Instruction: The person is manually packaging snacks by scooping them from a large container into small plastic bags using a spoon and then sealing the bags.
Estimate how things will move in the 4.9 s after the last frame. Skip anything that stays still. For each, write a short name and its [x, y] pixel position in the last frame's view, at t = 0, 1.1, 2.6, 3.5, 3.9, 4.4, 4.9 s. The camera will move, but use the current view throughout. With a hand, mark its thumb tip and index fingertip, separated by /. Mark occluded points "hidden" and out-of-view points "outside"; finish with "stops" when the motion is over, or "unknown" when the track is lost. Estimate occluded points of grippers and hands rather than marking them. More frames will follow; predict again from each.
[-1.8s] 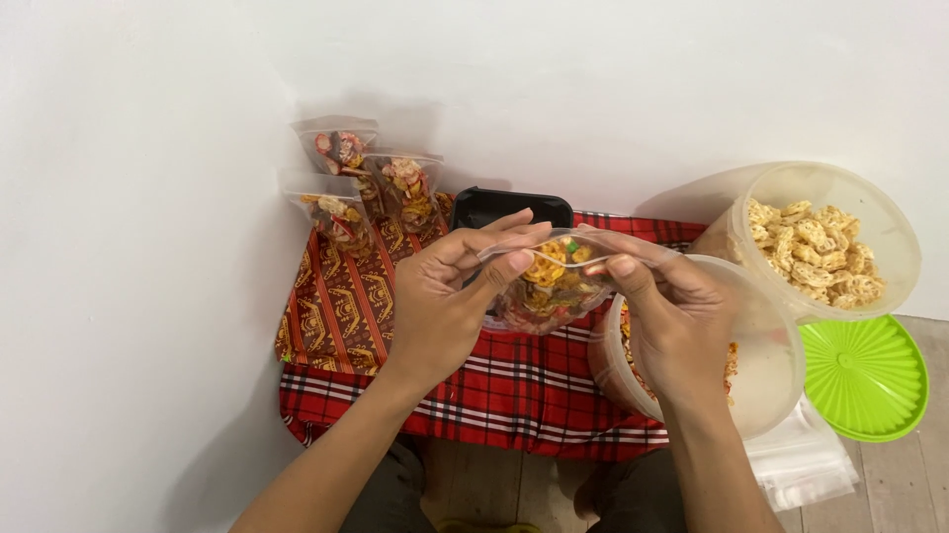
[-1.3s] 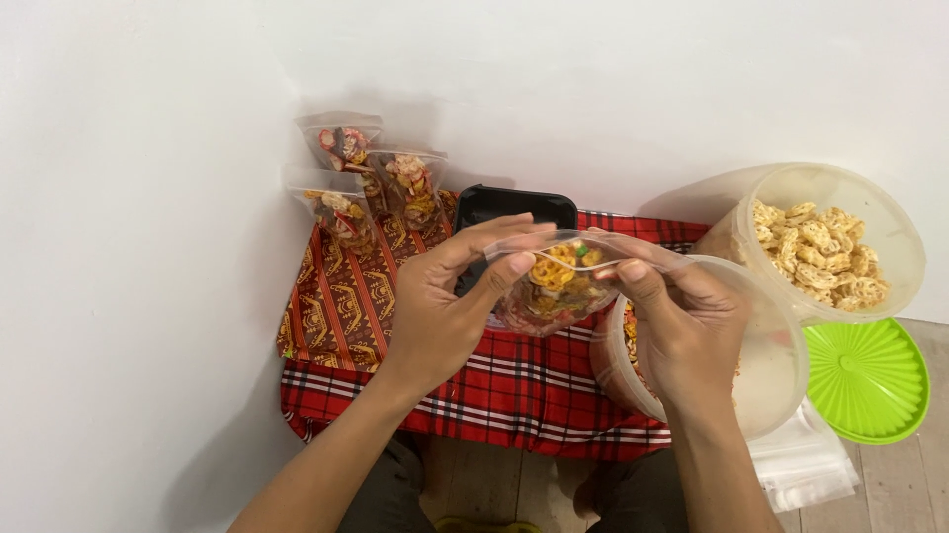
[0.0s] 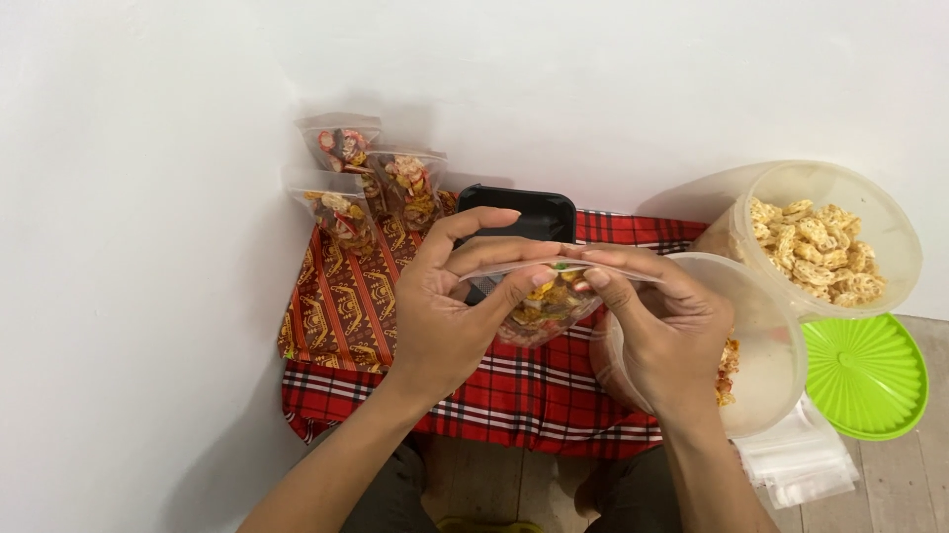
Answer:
clear zip bag of mixed snacks: [546, 301] [545, 311] [547, 315] [567, 313] [572, 317] [568, 298] [574, 297]
left hand: [541, 272]/[519, 219] [557, 276]/[508, 257] [557, 266]/[508, 242] [539, 268]/[501, 222] [569, 282]/[533, 212] [559, 301]/[563, 250] [554, 280]/[556, 205]
right hand: [592, 272]/[591, 258] [580, 282]/[579, 267] [567, 270]/[569, 262] [618, 261]/[617, 254] [630, 250]/[622, 242] [607, 273]/[602, 248] [612, 261]/[610, 234]

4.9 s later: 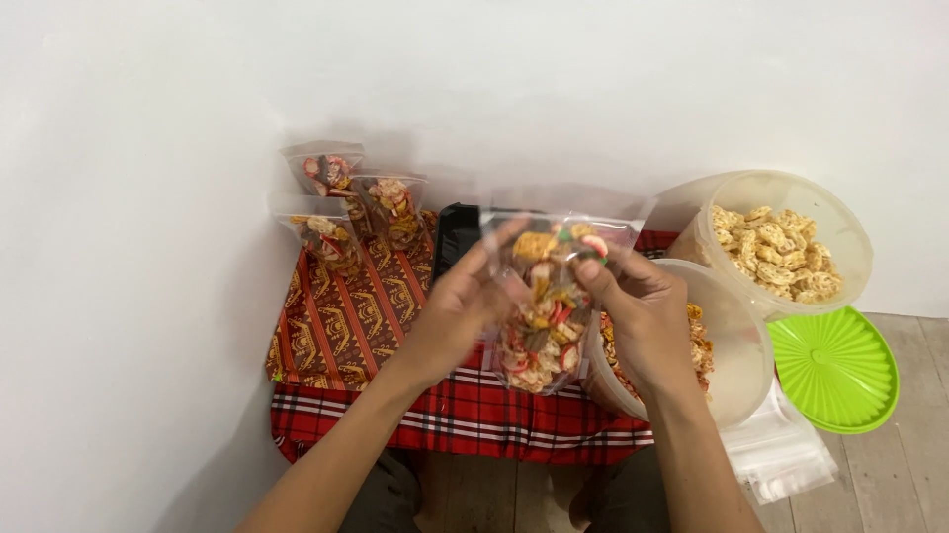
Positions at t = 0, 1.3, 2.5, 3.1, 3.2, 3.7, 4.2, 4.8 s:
clear zip bag of mixed snacks: [547, 301] [538, 309] [533, 302] [520, 253] [521, 259] [537, 243] [533, 233] [527, 234]
left hand: [525, 284]/[526, 216] [568, 348]/[531, 272] [539, 351]/[527, 264] [525, 337]/[513, 242] [527, 336]/[513, 250] [565, 329]/[505, 217] [548, 310]/[505, 215] [533, 351]/[490, 218]
right hand: [581, 266]/[578, 241] [571, 309]/[577, 271] [542, 334]/[538, 320] [522, 339]/[514, 292] [517, 348]/[516, 289] [541, 357]/[642, 253] [540, 348]/[566, 277] [561, 329]/[571, 300]

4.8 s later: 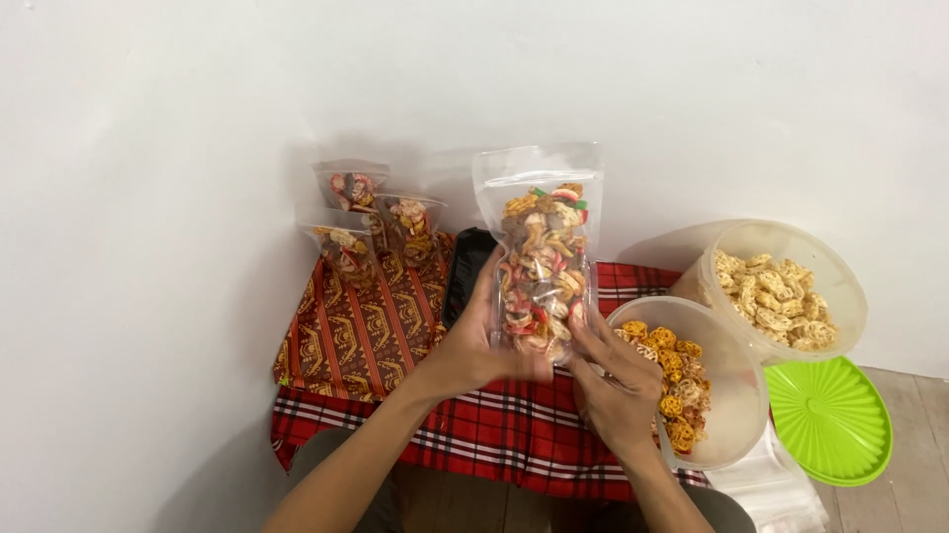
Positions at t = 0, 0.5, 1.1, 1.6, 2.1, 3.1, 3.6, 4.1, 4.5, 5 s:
clear zip bag of mixed snacks: [543, 259] [545, 301] [555, 332] [537, 323] [528, 322] [520, 359] [444, 366] [369, 318] [389, 318] [406, 278]
left hand: [543, 368]/[508, 241] [551, 380]/[513, 263] [537, 363]/[542, 313] [481, 325]/[500, 313] [491, 312]/[510, 283] [487, 320]/[510, 300] [409, 329]/[436, 315] [343, 343]/[283, 334] [325, 320]/[353, 338] [337, 292]/[386, 298]
right hand: [567, 352]/[579, 324] [552, 380]/[588, 298] [557, 373]/[562, 352] [547, 363]/[556, 342] [539, 365]/[548, 336] [570, 322]/[553, 380] [485, 318]/[469, 323] [383, 275]/[372, 266] [388, 293]/[384, 289] [424, 268]/[425, 267]

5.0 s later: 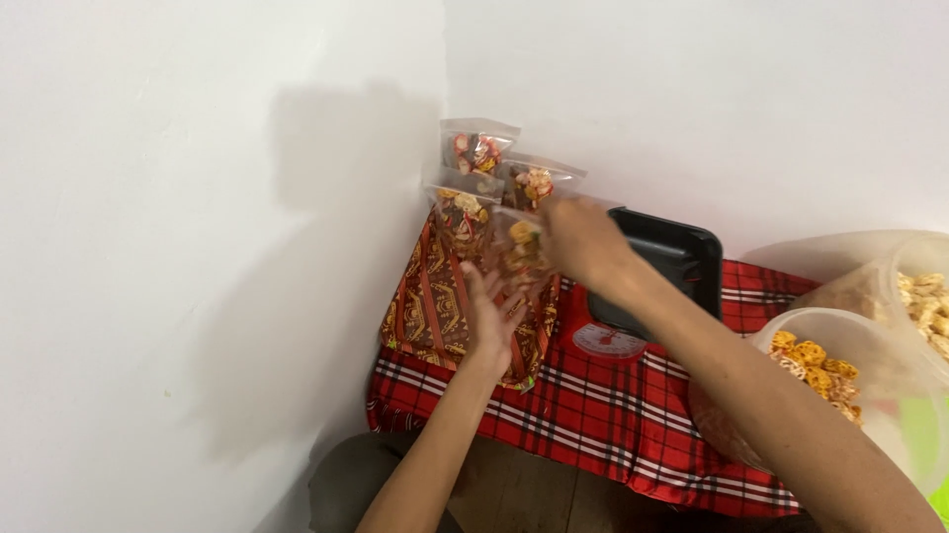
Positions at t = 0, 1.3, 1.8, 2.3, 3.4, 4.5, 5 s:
clear zip bag of mixed snacks: [522, 252] [530, 225] [534, 230] [535, 228] [533, 240] stops
left hand: [462, 258]/[496, 269] [479, 227]/[496, 252] [478, 222]/[508, 254] [502, 225]/[507, 248] [424, 242]/[444, 268] [422, 220]/[443, 242] [431, 225]/[442, 245]
right hand: [549, 243]/[547, 242] [548, 168]/[547, 133] [562, 172]/[551, 166] [532, 176]/[528, 161] [471, 206]/[468, 178] [473, 196]/[465, 188] [497, 189]/[495, 169]

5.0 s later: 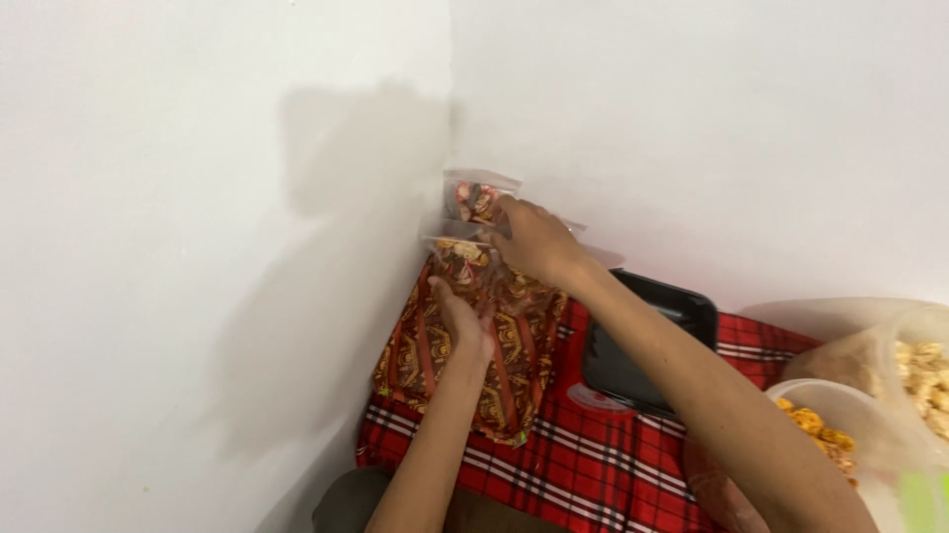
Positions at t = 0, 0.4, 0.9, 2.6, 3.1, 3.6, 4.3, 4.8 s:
left hand: [428, 271]/[439, 286] [445, 296]/[441, 282] [693, 391]/[664, 317] outside/[908, 386] [874, 425]/[935, 403] [945, 470]/[925, 417] outside/[942, 438] [907, 400]/[905, 405]
right hand: [495, 240]/[494, 219] [487, 309]/[473, 288] [723, 479]/[698, 393] outside/[897, 388] outside/[872, 403] [931, 468]/[858, 429] [929, 476]/[867, 439] [933, 459]/[897, 488]

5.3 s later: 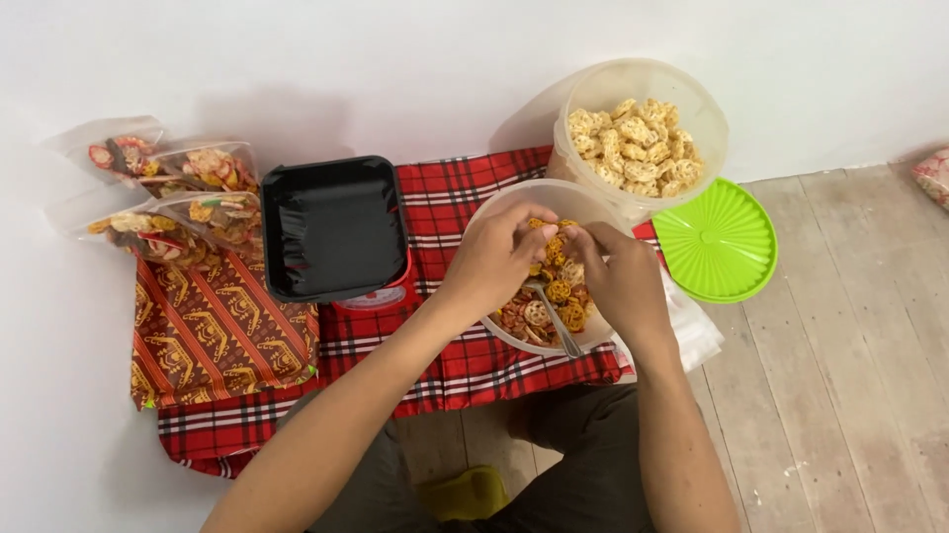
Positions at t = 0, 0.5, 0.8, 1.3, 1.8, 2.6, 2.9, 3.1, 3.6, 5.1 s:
empty clear plastic bag: hidden hidden hidden [648, 301] [648, 301] [659, 304] [657, 299] [656, 291] [656, 303] [618, 160]
left hand: [550, 232]/[558, 218] [564, 214]/[545, 226] [588, 239]/[565, 171] [633, 385]/[658, 346] [614, 388]/[634, 331] [622, 333]/[632, 305] [644, 315]/[659, 286] [651, 338]/[675, 307] [647, 334]/[664, 307] [650, 222]/[626, 162]
right hand: [565, 231]/[566, 241] [592, 242]/[571, 221] [691, 244]/[724, 200] [681, 318]/[698, 297] [663, 315]/[681, 292] [709, 288]/[699, 290] [675, 329]/[692, 299] [671, 322]/[685, 290] [689, 321]/[693, 297] [676, 292]/[765, 226]

